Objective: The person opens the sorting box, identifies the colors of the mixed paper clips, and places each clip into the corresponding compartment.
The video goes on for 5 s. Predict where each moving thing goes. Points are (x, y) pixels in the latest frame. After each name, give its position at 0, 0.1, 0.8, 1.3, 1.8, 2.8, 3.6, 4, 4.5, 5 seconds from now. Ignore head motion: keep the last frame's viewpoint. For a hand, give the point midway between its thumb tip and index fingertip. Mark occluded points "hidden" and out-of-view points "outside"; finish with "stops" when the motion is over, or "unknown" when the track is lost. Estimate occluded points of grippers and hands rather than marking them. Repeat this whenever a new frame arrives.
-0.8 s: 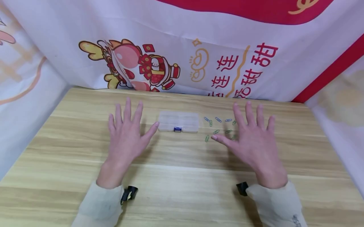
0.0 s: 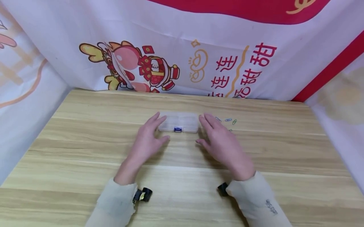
right hand: (195, 128) (190, 129) (186, 129) (187, 127) (186, 125) (186, 124) (185, 124) (183, 124) (179, 126) (179, 125)

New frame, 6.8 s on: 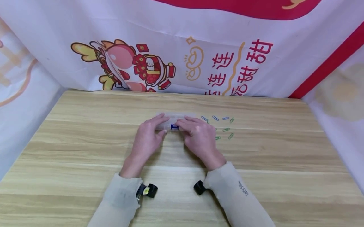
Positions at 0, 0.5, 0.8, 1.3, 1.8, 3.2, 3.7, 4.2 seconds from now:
left hand: (165, 124) (165, 124) (164, 125) (164, 125) (164, 125) (158, 123) stops
right hand: (175, 123) (182, 132) (178, 126) (182, 125) (182, 124) (183, 128) (186, 129) (186, 127)

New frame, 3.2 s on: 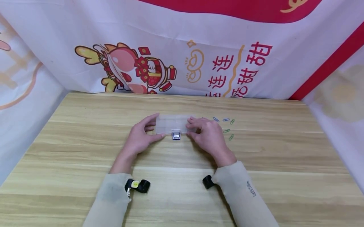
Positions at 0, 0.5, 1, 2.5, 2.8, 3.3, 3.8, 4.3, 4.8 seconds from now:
right hand: (184, 129) (186, 130) (187, 128) (194, 110) (192, 110) (190, 114) stops

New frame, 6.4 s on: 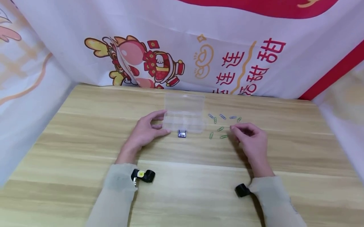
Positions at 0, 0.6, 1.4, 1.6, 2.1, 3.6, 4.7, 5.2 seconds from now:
green paper clip: (224, 137) (224, 136) (222, 137) (222, 137) (222, 136) (200, 123) (197, 127) (197, 127)
right hand: (229, 124) (223, 132) (221, 135) (221, 136) (222, 137) (200, 122) (199, 124) (198, 124)

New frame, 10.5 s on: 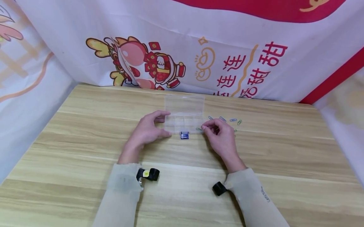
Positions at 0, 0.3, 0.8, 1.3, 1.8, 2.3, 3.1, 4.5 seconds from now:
right hand: (200, 126) (200, 126) (200, 127) (201, 127) (202, 129) (220, 128) (231, 130) (230, 133)

